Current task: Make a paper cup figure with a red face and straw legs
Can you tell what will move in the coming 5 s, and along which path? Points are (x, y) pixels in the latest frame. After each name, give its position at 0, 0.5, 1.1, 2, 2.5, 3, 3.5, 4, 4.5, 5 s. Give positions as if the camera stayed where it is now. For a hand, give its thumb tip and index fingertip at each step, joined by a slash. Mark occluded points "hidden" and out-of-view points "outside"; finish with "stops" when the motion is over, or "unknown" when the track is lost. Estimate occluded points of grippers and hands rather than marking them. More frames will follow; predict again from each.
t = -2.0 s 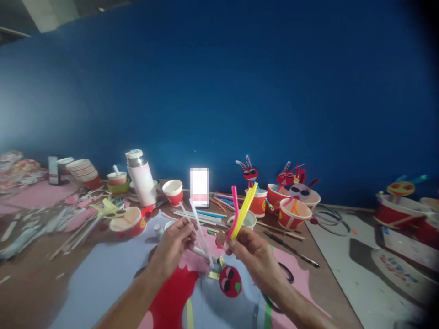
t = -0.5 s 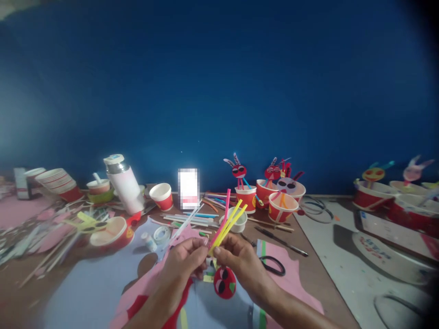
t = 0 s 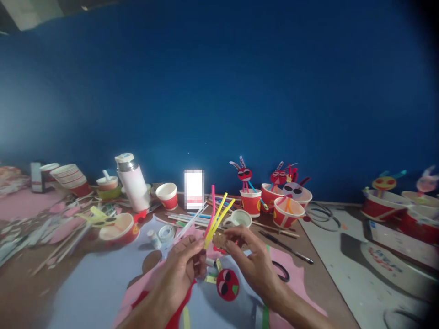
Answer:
bunch of yellow and pink straws: (215, 219) (232, 231) (213, 285) (195, 278) (190, 271) (199, 280) (213, 276) (218, 270) (223, 263) (212, 243)
left hand: (206, 240)/(200, 247) (213, 247)/(211, 258) (217, 251)/(215, 252) (198, 235)/(192, 237) (190, 233)/(185, 232) (208, 244)/(203, 244) (224, 278)/(226, 253) (219, 273)/(224, 277) (215, 267)/(224, 271) (212, 246)/(213, 247)
right hand: (227, 242)/(223, 238) (224, 256)/(217, 256) (216, 251)/(217, 253) (227, 270)/(222, 272) (231, 276)/(227, 270) (225, 244)/(222, 251) (229, 261)/(230, 269) (230, 251)/(233, 260) (230, 242)/(234, 250) unknown

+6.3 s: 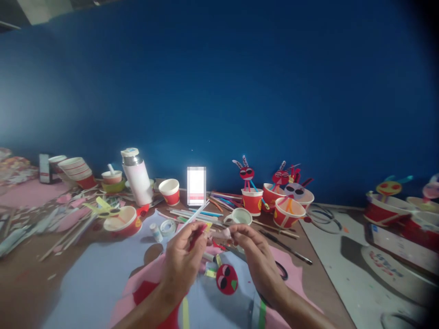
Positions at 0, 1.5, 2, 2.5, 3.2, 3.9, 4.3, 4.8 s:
bunch of yellow and pink straws: (205, 229) (211, 234) (200, 235) (206, 237) (189, 250) (194, 269) (193, 265) (195, 268)
left hand: (207, 234)/(208, 229) (212, 234)/(214, 230) (203, 236)/(209, 228) (210, 241)/(213, 234) (198, 219)/(198, 227) (206, 224)/(206, 230) (206, 223)/(207, 224) (212, 228)/(213, 232)
right hand: (233, 231)/(227, 232) (224, 243)/(222, 251) (227, 240)/(223, 243) (226, 244)/(225, 254) (241, 236)/(241, 245) (260, 243)/(263, 251) (259, 249)/(261, 257) (265, 249)/(259, 255)

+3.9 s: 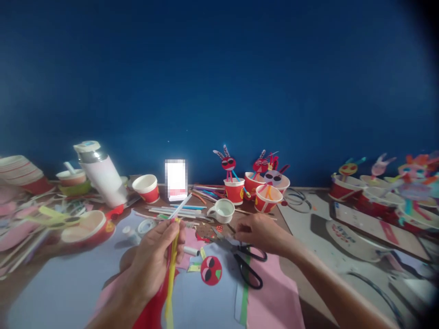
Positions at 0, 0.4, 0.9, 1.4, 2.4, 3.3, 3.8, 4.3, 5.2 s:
bunch of yellow and pink straws: (171, 274) (170, 269) (172, 273) (173, 275) (172, 276) (173, 272) (171, 277) (182, 293) (186, 275)
left hand: (183, 223)/(184, 228) (183, 221)/(186, 222) (190, 226)/(192, 230) (187, 227)/(192, 230) (189, 235)/(196, 230) (187, 233)/(191, 238) (183, 245)/(194, 251) (187, 269)/(197, 288) (189, 250)/(196, 262)
right hand: (242, 232)/(244, 240) (241, 236)/(242, 244) (246, 236)/(241, 242) (243, 245)/(242, 251) (221, 235)/(216, 239) (196, 233)/(192, 239) (197, 243)/(196, 239) (181, 280)/(184, 271) (191, 239)/(193, 242)

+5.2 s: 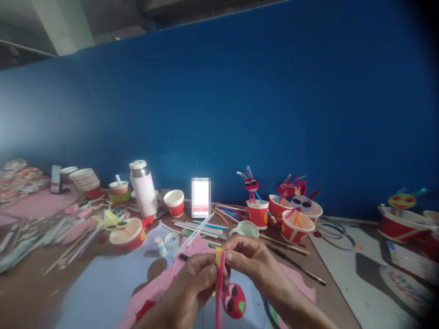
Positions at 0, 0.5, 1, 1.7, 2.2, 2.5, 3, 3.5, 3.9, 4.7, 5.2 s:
bunch of yellow and pink straws: (219, 288) (231, 281) (196, 318) (187, 311) (187, 314) (193, 325) (197, 322) (197, 322) (195, 324) outside outside
red paper face with yellow ears: (235, 301) (235, 301) (235, 301) (231, 299) (232, 295) (206, 279) (199, 267) (202, 266) (202, 267) (203, 271) (202, 271)
left hand: (221, 264)/(226, 279) (223, 264)/(226, 256) (195, 275)/(194, 276) (190, 280)/(194, 280) (188, 281)/(191, 282) (198, 282)/(199, 283) (202, 287)/(204, 275) (202, 287)/(205, 286) (203, 290)/(207, 282) (205, 291)/(209, 283) (207, 290)/(208, 281)
right hand: (225, 252)/(224, 258) (219, 252)/(229, 255) (230, 268)/(231, 276) (248, 299)/(238, 288) (246, 301)/(239, 287) (212, 280)/(221, 283) (204, 270)/(211, 277) (206, 271)/(211, 276) (206, 271)/(211, 276) (209, 280)/(211, 282) (208, 282)/(210, 284)

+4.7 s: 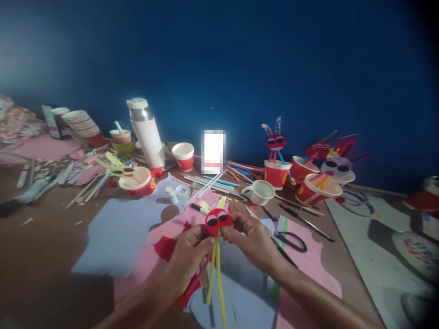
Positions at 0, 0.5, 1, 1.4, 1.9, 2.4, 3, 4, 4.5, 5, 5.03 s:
left hand: (217, 238)/(220, 231) (220, 237)/(220, 229) (222, 242)/(224, 231) (220, 238)/(223, 232) (217, 236)/(221, 230) (221, 240)/(225, 231) (221, 241)/(222, 238) (220, 241)/(221, 236) (219, 238)/(220, 236) (220, 238)/(220, 241) (220, 238)/(219, 241)
right hand: (222, 229)/(224, 231) (221, 230)/(223, 233) (220, 231)/(226, 235) (220, 232)/(225, 237) (223, 227)/(226, 230) (222, 232)/(223, 232) (223, 235)/(223, 234) (220, 236)/(224, 238) (220, 239)/(216, 239) (218, 234)/(222, 236) (218, 235)/(221, 236)

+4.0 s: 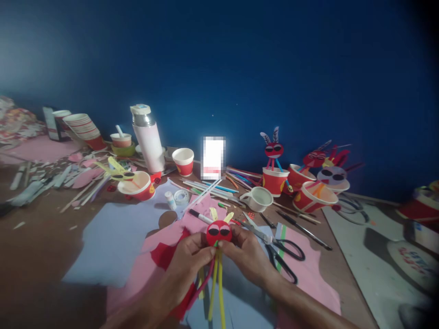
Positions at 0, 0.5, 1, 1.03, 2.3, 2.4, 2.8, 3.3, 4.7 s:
bunch of yellow and pink straws: (213, 283) (211, 282) (212, 285) (211, 286) (213, 275) (212, 273) (206, 277) (215, 281) (214, 279)

